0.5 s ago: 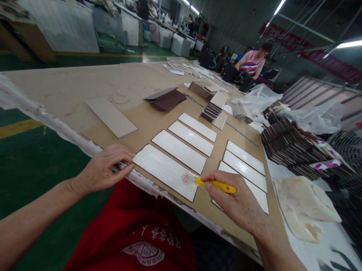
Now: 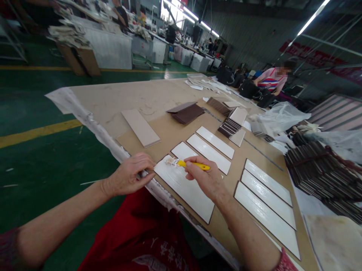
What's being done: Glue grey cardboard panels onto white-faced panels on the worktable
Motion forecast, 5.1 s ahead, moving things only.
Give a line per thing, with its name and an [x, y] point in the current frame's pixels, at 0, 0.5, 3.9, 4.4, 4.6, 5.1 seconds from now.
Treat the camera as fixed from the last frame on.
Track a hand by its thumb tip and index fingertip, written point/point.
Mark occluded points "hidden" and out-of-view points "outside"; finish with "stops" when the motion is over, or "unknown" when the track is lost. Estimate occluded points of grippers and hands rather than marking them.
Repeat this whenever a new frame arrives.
grey cardboard panel: [140, 127] [140, 127] [144, 131] [154, 128] [186, 187] [205, 180]
left hand: [153, 174]/[154, 173] [153, 174]/[154, 174] [137, 130]/[155, 131] [154, 139]/[169, 129] [180, 197]/[212, 187] [187, 187]/[207, 164]

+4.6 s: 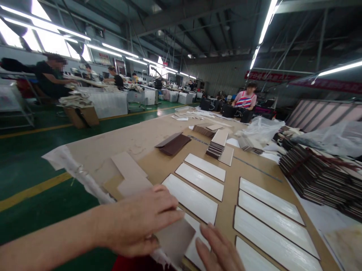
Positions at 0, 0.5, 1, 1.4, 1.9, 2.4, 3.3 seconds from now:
grey cardboard panel: [164, 226] [185, 213] [184, 215] [173, 223] [173, 222] [170, 220] [171, 219]
left hand: [158, 240]/[187, 219] [165, 225]/[179, 194] [142, 204]/[153, 192] [142, 204]/[151, 194] [144, 207]/[151, 194] [144, 208]/[152, 203] [145, 209]/[152, 203]

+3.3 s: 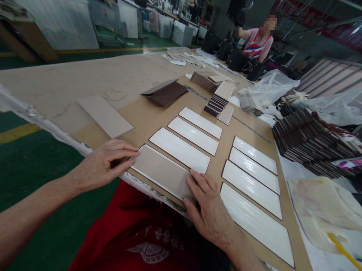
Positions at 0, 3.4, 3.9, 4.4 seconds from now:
white-faced panel: [163, 175] [253, 106] [232, 109] hidden
grey cardboard panel: [164, 171] [254, 104] [233, 107] [231, 110]
right hand: [189, 200]/[186, 179] [261, 115]/[261, 115] [225, 120]/[228, 117] [228, 119]/[228, 117]

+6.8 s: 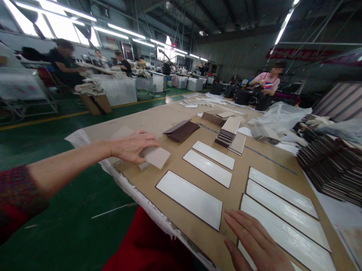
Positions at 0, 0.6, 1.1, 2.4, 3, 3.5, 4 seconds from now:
grey cardboard panel: [148, 152] [200, 180] [195, 191] [187, 193] stops
left hand: [145, 158]/[160, 149] [184, 177]/[202, 158] [160, 185]/[167, 172] [158, 183]/[165, 179] [161, 189]/[165, 181] stops
right hand: [231, 240]/[221, 217] [223, 209]/[221, 189] [227, 216]/[219, 198] [214, 213]/[207, 196] [212, 220]/[208, 201] [211, 222]/[207, 203] [209, 221]/[207, 204]

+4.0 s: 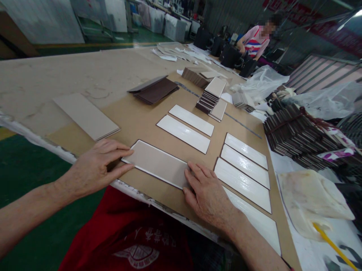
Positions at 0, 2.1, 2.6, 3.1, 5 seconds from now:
white-faced panel: [158, 166] [243, 97] [224, 105] hidden hidden
grey cardboard panel: [159, 163] [242, 97] [224, 103] [220, 108] [220, 108]
grey cardboard panel: [86, 116] [86, 116] [86, 116] [86, 116] [100, 113]
right hand: [187, 188]/[185, 172] [247, 110]/[248, 111] [217, 116]/[220, 113] [217, 133]/[215, 131] unknown

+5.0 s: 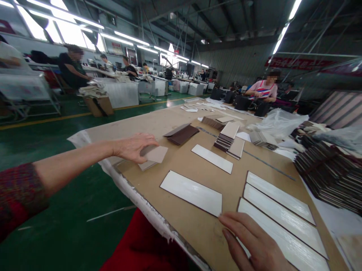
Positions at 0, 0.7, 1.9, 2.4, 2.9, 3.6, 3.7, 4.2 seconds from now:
grey cardboard panel: [149, 152] [221, 163] [188, 196] [187, 196] [183, 194] stops
left hand: [146, 156]/[160, 148] [170, 177]/[179, 154] [160, 191]/[167, 169] [160, 188]/[168, 169] [160, 188]/[169, 176] stops

